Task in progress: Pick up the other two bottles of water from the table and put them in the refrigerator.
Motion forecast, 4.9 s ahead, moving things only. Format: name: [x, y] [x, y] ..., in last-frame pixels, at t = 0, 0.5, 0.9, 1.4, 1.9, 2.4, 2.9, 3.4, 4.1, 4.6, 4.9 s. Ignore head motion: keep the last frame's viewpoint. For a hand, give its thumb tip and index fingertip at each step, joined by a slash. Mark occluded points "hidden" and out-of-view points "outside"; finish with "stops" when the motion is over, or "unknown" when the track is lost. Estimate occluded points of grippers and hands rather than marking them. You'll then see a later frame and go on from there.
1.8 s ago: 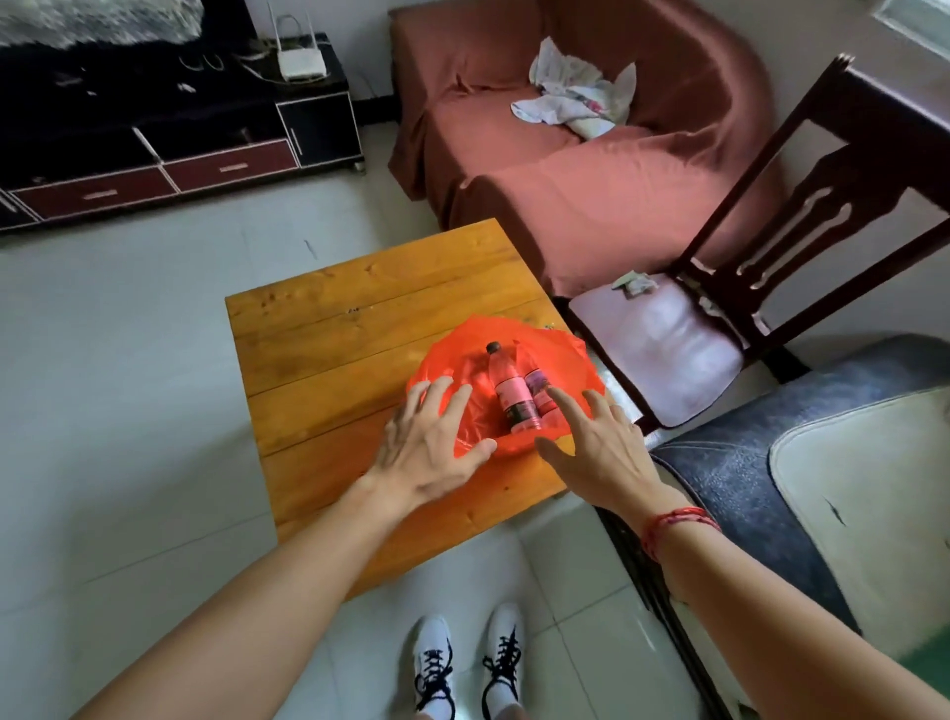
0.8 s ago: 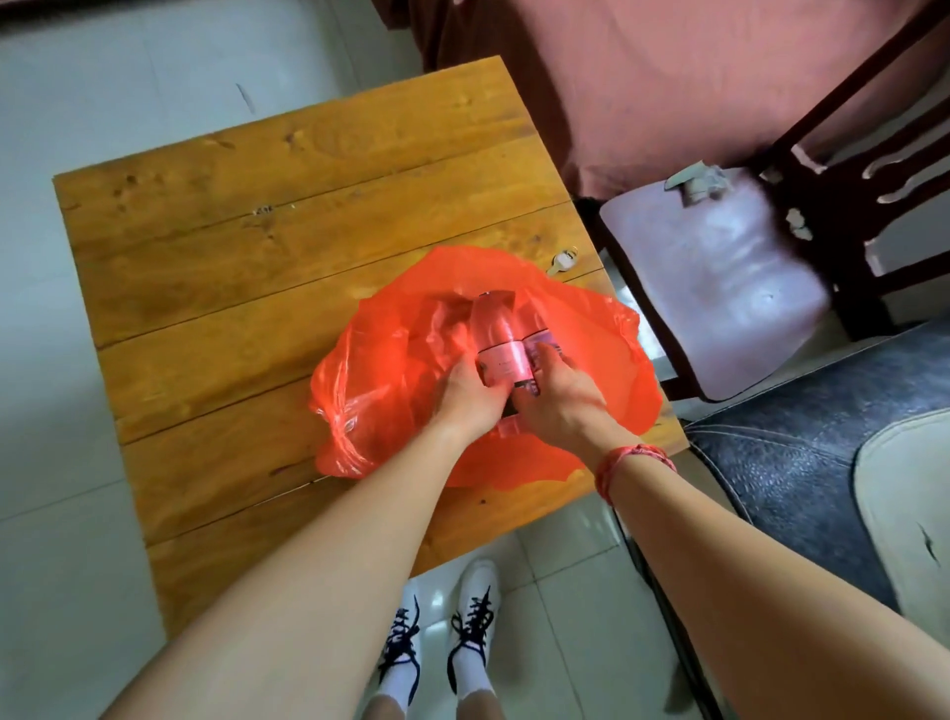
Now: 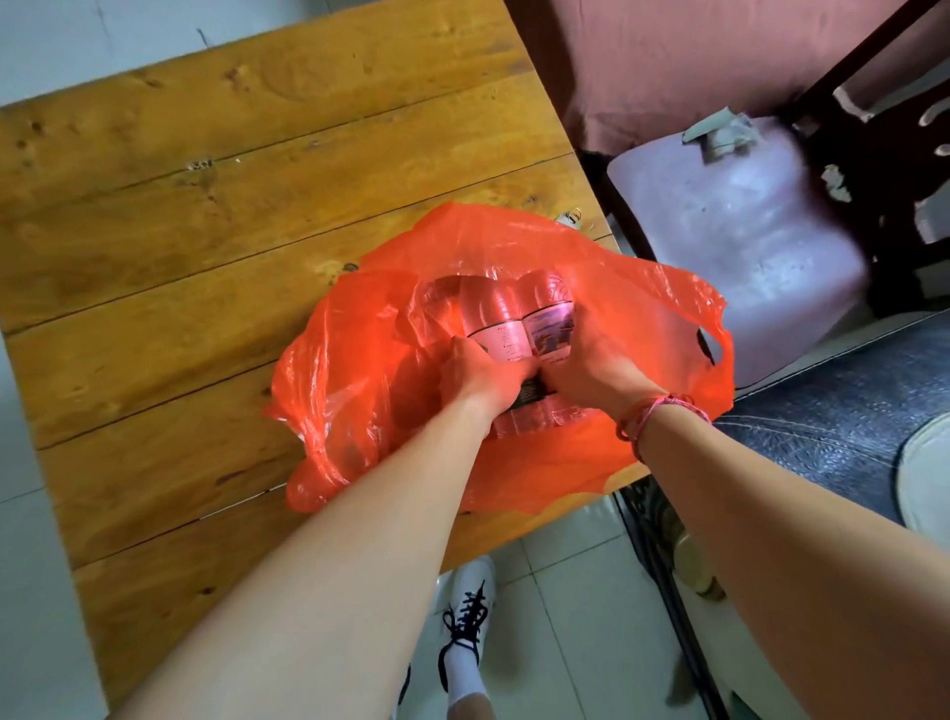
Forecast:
green-capped water bottle: [500, 344] [486, 331] [446, 374] [231, 654] hidden hidden hidden hidden hidden hidden hidden
red-capped water bottle: [551, 334] [544, 318] [534, 371] [577, 635] hidden hidden hidden hidden hidden hidden hidden
left hand: [548, 357]/[488, 347] [515, 325]/[483, 332] [486, 328]/[441, 341] outside/[331, 512] unknown
right hand: [547, 366]/[561, 322] [532, 327]/[560, 329] [525, 339]/[531, 381] [552, 568]/[537, 537] unknown

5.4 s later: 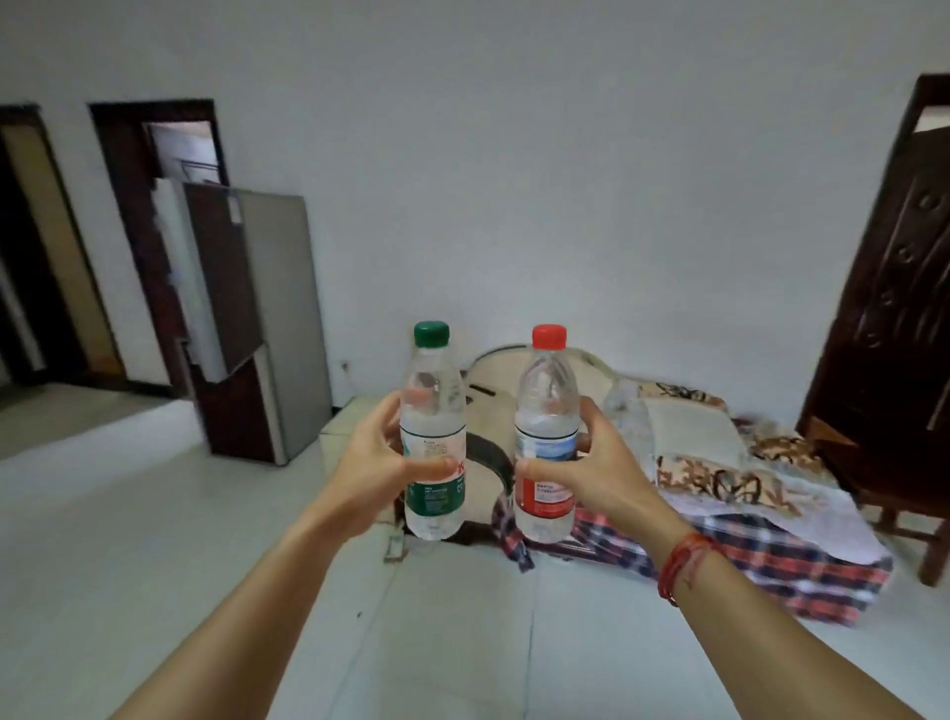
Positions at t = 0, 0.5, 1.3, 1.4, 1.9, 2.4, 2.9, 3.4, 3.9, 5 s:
green-capped water bottle: [433, 434] [45, 522] outside outside outside outside outside outside outside [56, 275]
red-capped water bottle: [546, 436] [243, 468] [26, 493] [22, 483] [32, 386] [16, 359] outside [13, 313] [34, 293] [88, 275]
left hand: [450, 477]/[440, 407] [96, 569]/[58, 479] outside outside outside outside outside outside outside [60, 281]/[59, 269]
right hand: [519, 468]/[543, 406] [214, 523]/[237, 452] outside/[23, 469] outside/[21, 460] outside/[29, 369] outside/[12, 347] outside outside/[13, 307] [18, 301]/[33, 288] [76, 280]/[91, 271]

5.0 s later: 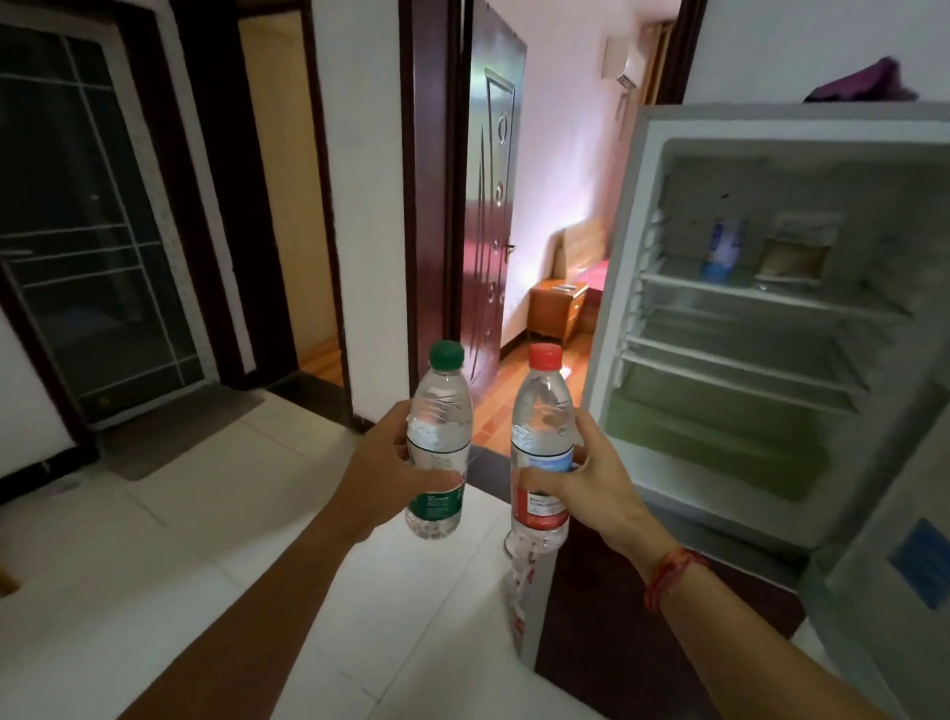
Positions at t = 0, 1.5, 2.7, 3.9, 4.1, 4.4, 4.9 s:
green-capped water bottle: [439, 442] [794, 397] [900, 509] [896, 581] [894, 581] [890, 585] [892, 562]
red-capped water bottle: [542, 450] [861, 467] outside outside [947, 645] [946, 646] [948, 627]
left hand: [460, 482]/[443, 411] [780, 419]/[812, 386] [881, 531]/[923, 501] [884, 602]/[927, 577] [883, 603]/[927, 575] [872, 605]/[916, 580] [876, 547]/[903, 522]
right hand: [514, 480]/[539, 419] [806, 450]/[896, 461] [892, 558]/outside [895, 618]/outside [891, 618]/outside [884, 616]/outside [892, 578]/outside

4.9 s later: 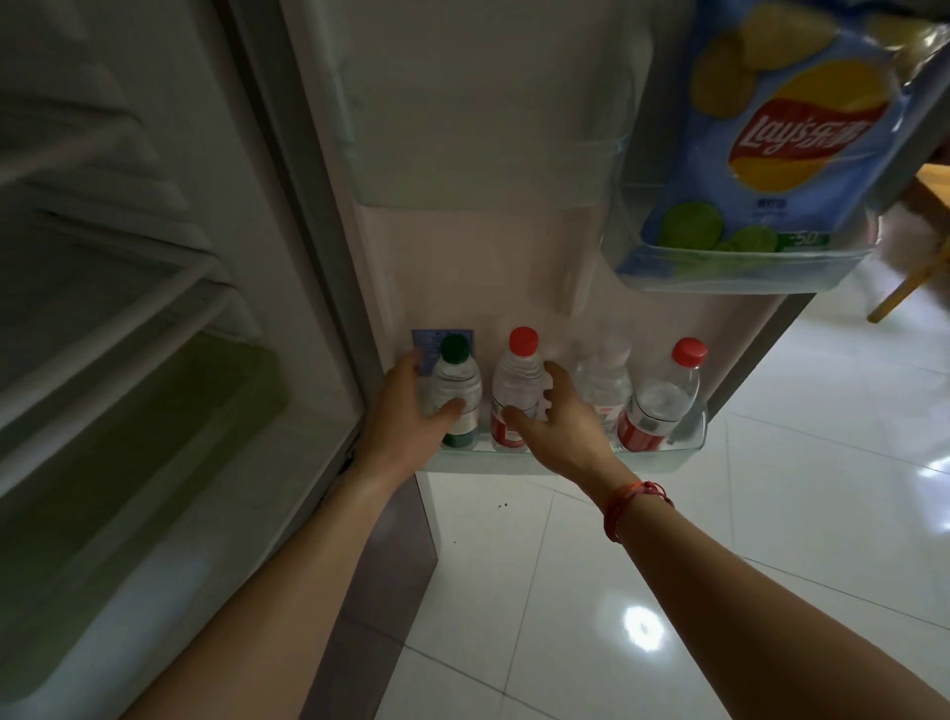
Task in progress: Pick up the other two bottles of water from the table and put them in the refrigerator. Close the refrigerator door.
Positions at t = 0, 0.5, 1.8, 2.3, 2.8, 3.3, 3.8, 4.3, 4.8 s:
maroon upper refrigerator door: [579, 178] [579, 178] [579, 178] [579, 178] [579, 178] [579, 178] [579, 178] [579, 178] [604, 119]
left hand: [464, 400]/[437, 357] [434, 447]/[379, 380] outside outside unknown
right hand: [504, 409]/[533, 370] [503, 438]/[535, 352] [258, 594]/[237, 440] outside/[315, 623] outside outside outside outside [835, 290]/[817, 240]

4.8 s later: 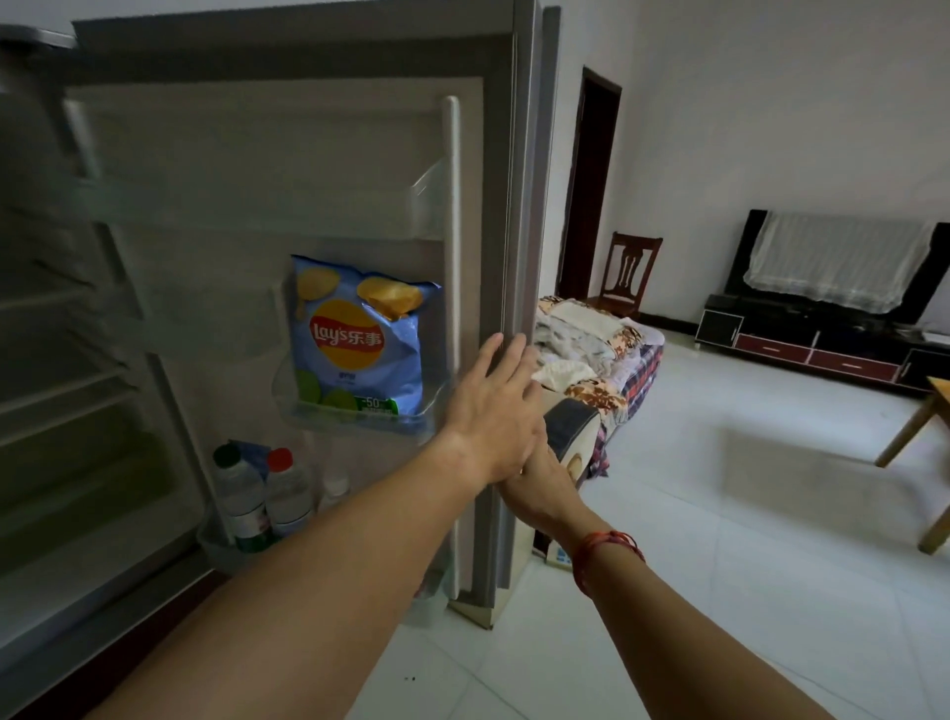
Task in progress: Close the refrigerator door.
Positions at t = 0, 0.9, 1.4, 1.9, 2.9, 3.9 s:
maroon upper refrigerator door: [327, 312] [318, 340] [231, 401] outside outside outside
left hand: [538, 417]/[532, 367] [494, 480]/[504, 399] [306, 692]/[297, 546] outside outside outside
right hand: [484, 453]/[509, 414] [445, 497]/[507, 443] [308, 665]/[349, 574] outside outside outside

